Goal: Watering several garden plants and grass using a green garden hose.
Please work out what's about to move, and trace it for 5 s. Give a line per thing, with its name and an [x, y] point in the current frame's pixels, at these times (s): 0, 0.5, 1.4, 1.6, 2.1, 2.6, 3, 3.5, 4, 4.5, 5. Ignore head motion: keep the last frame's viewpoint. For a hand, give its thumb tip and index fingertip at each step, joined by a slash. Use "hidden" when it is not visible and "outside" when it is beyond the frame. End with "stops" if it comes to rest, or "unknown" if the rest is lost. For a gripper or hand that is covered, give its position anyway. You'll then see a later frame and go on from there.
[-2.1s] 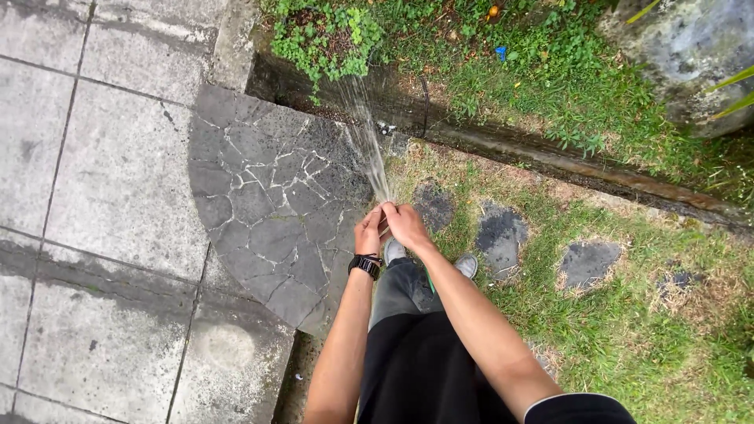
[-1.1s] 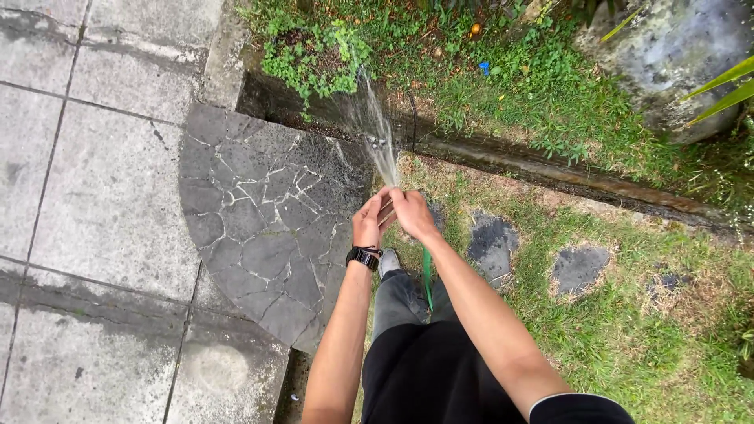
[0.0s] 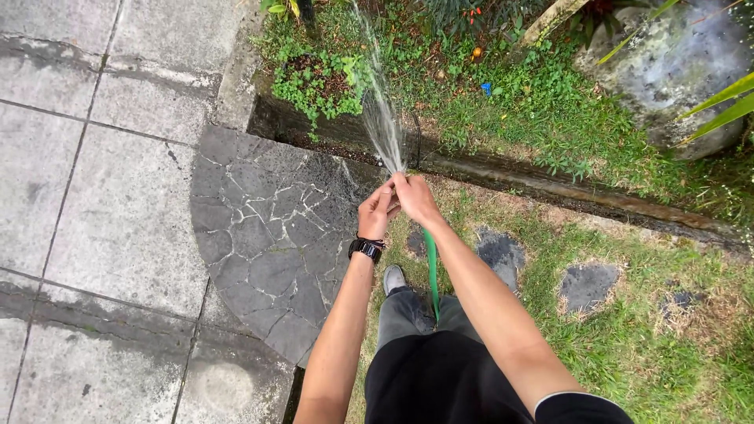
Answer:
green garden hose: [432, 265] [447, 277] [509, 277] [529, 277] [513, 262] [511, 253] [499, 227] [459, 153] [447, 136] [426, 214] [417, 209]
left hand: [386, 189]/[394, 177] [409, 201]/[415, 194] [508, 196]/[506, 192] [532, 193]/[529, 189] [513, 198]/[509, 188] [501, 190]/[498, 186] [478, 158]/[477, 150] [391, 136]/[392, 129] [362, 132]/[361, 126] [387, 152]/[389, 149] [364, 157]/[365, 155]
right hand: [398, 175]/[391, 194] [427, 202]/[422, 219] [529, 220]/[524, 239] [558, 222]/[553, 242] [517, 213]/[507, 231] [505, 184]/[493, 201] [489, 136]/[477, 159] [420, 6]/[432, 35] outside [395, 146]/[400, 170] [375, 157]/[381, 175]

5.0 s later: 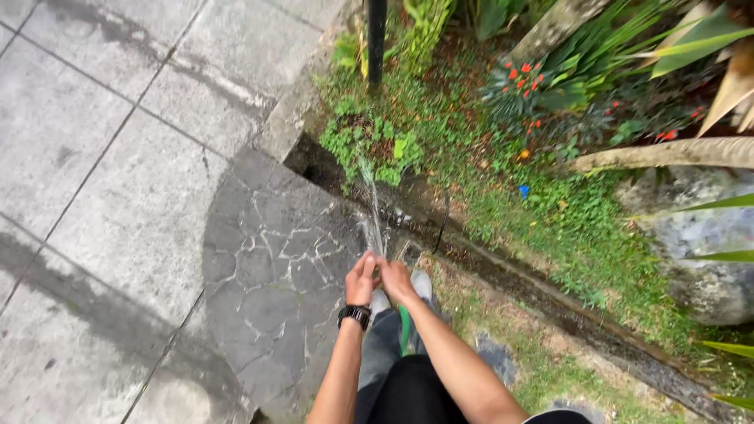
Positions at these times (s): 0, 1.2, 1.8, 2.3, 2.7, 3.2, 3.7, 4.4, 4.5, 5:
green garden hose: [405, 323] [414, 320] [385, 318] [385, 319] [392, 320] [400, 332] [413, 331] [419, 338] [418, 338] [428, 353]
left hand: [369, 258]/[371, 251] [367, 248]/[370, 241] [350, 252]/[357, 246] [351, 255]/[356, 248] [348, 256]/[354, 249] [355, 258]/[360, 251] [356, 257]/[361, 251] [380, 260]/[383, 255] [381, 260]/[385, 255] [390, 260]/[391, 253]
right hand: [380, 257]/[380, 273] [394, 249]/[395, 270] [380, 246]/[380, 267] [374, 248]/[376, 268] [379, 245]/[384, 267] [381, 259]/[384, 282] [395, 261]/[399, 283] [408, 261]/[409, 282] [409, 263]/[411, 280] [426, 276]/[426, 294]

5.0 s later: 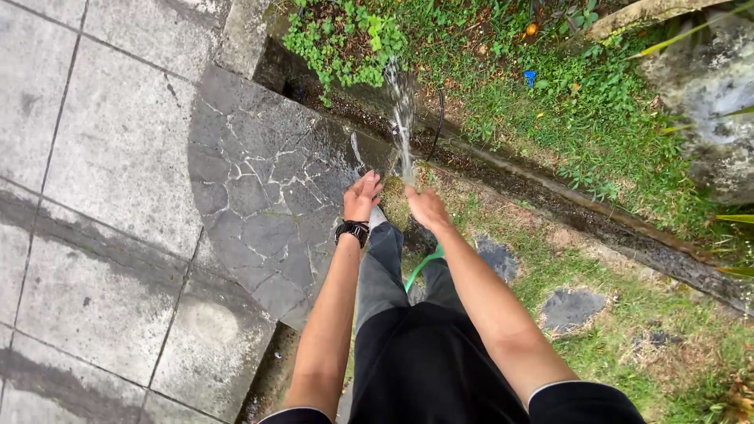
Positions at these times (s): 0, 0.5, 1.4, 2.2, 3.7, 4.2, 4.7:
green garden hose: [422, 265] [429, 249] [425, 251] [421, 260] [413, 253] [414, 239] [427, 233]
left hand: [370, 178]/[372, 172] [381, 181]/[380, 175] [378, 178]/[382, 172] [373, 183]/[376, 177] [387, 177]/[391, 171] [397, 161]/[397, 153] [437, 143]/[443, 134]
right hand: [410, 189]/[414, 208] [406, 179]/[413, 200] [399, 184]/[403, 208] [407, 191]/[407, 213] [399, 186]/[405, 205] [405, 156]/[404, 185] [447, 134]/[433, 159]

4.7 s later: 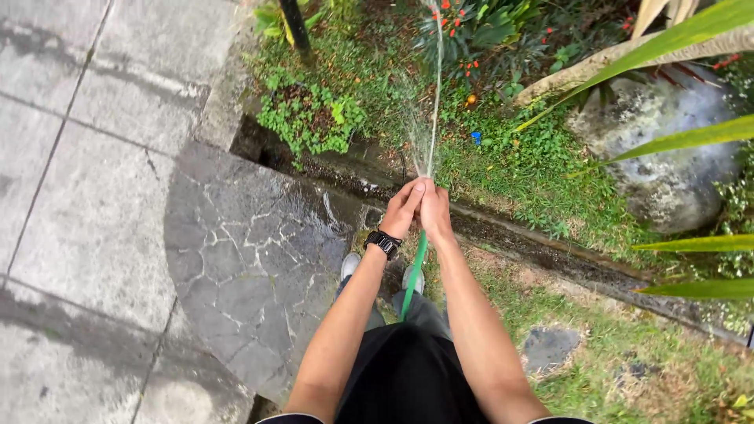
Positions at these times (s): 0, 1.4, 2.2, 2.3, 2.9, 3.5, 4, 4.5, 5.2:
green garden hose: [416, 269] [426, 314] [430, 310] [432, 308] [439, 308] [434, 316] [428, 317] [442, 315] [450, 328]
left hand: [419, 186]/[426, 179] [424, 237]/[424, 229] [438, 252]/[431, 235] [438, 252]/[431, 235] [443, 247]/[439, 230] [454, 250]/[455, 237] [450, 254]/[449, 240] [447, 249]/[444, 233] [470, 268]/[467, 253]
right hand: [428, 178]/[417, 201] [431, 236]/[417, 254] [446, 235]/[430, 251] [449, 235]/[434, 253] [463, 235]/[449, 254] [462, 238]/[447, 253] [454, 245]/[441, 257] [478, 248]/[466, 266] [493, 269]/[481, 286]

